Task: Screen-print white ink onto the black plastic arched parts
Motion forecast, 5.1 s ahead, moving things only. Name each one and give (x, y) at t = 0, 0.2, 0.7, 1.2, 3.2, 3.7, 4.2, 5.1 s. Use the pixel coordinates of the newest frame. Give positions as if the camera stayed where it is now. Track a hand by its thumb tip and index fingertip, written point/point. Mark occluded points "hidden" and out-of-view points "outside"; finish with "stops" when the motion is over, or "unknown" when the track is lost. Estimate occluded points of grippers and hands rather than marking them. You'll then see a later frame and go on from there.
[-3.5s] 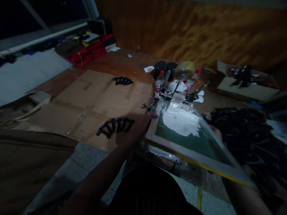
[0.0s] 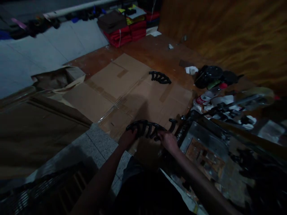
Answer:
bunch of black arched parts: (143, 128) (144, 126) (143, 125) (145, 99) (152, 88) stops
white tissue: hidden hidden hidden hidden (251, 128) (276, 151) (257, 183) (217, 160)
left hand: (136, 129)/(133, 135) (136, 129)/(132, 134) (149, 137)/(147, 128) (149, 110)/(147, 104) unknown
right hand: (160, 134)/(158, 134) (152, 137)/(150, 134) (152, 137)/(150, 133) (148, 133)/(145, 126) (241, 132)/(239, 126) (261, 143)/(255, 142) (245, 173)/(236, 168) (207, 155)/(204, 149)

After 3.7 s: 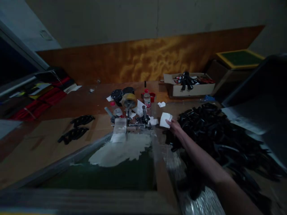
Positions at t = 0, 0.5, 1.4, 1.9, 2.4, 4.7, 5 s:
aluminium screen-printing frame: (110, 164) (110, 164) (110, 164) (110, 164) (110, 164) (110, 164) (121, 159)
white tissue: (166, 120) (154, 156) (137, 159) (134, 162) (130, 165) (156, 121) (156, 121)
right hand: (163, 119)/(164, 120) (154, 155)/(154, 154) (133, 162)/(133, 156) unknown

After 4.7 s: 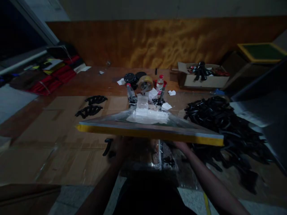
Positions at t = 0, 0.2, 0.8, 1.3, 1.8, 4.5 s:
aluminium screen-printing frame: (148, 125) (149, 124) (140, 134) (145, 148) (144, 146) (140, 151)
small ink squeegee: (142, 105) (142, 105) (142, 105) (142, 105) (140, 149) (142, 120)
left hand: (135, 138)/(135, 138) (114, 125)/(116, 129) (107, 115)/(120, 116) (123, 146)/(126, 139) (127, 147)/(128, 139) (118, 140)/(125, 138)
right hand: (168, 134)/(167, 129) (148, 143)/(146, 139) (146, 146)/(140, 142) (164, 126)/(165, 118) (146, 148)/(144, 150) (164, 131)/(165, 132)

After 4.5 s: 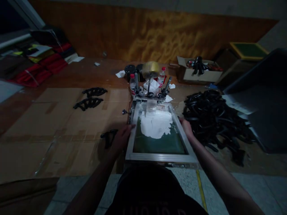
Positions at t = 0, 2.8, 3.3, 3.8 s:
aluminium screen-printing frame: (158, 131) (173, 99) (154, 131) (153, 131)
small ink squeegee: (152, 107) (152, 107) (152, 107) (153, 134)
left hand: (131, 126)/(135, 126) (126, 98)/(131, 100) (135, 132)/(133, 126) (136, 133)/(134, 127)
right hand: (171, 119)/(170, 120) (155, 134)/(149, 130) (168, 114)/(169, 108) (155, 136)/(151, 137)

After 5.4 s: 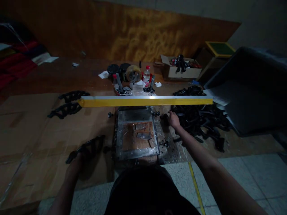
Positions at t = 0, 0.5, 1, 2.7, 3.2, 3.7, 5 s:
aluminium screen-printing frame: (144, 100) (144, 100) (146, 129) (164, 96) (163, 92) stops
bunch of black arched parts: hidden (82, 150) (82, 150) (82, 150) (72, 153) (78, 148) (61, 125)
black arched plastic part: (165, 118) (149, 124) hidden (139, 131) hidden hidden hidden
right hand: (167, 117)/(166, 113) (156, 124)/(153, 121) unknown

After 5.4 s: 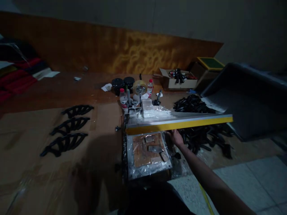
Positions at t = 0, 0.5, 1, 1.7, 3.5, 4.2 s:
aluminium screen-printing frame: (170, 120) (168, 115) (157, 146) (153, 144) (152, 116) (158, 141)
small ink squeegee: (148, 108) (148, 108) (148, 108) (149, 145) (143, 105) (143, 105)
black arched plastic part: (170, 134) (149, 144) hidden hidden (101, 169) (103, 172)
right hand: (170, 133)/(171, 129) (156, 146)/(148, 144) (171, 123)/(167, 119) (155, 149)/(151, 149) (175, 138)/(173, 136) unknown

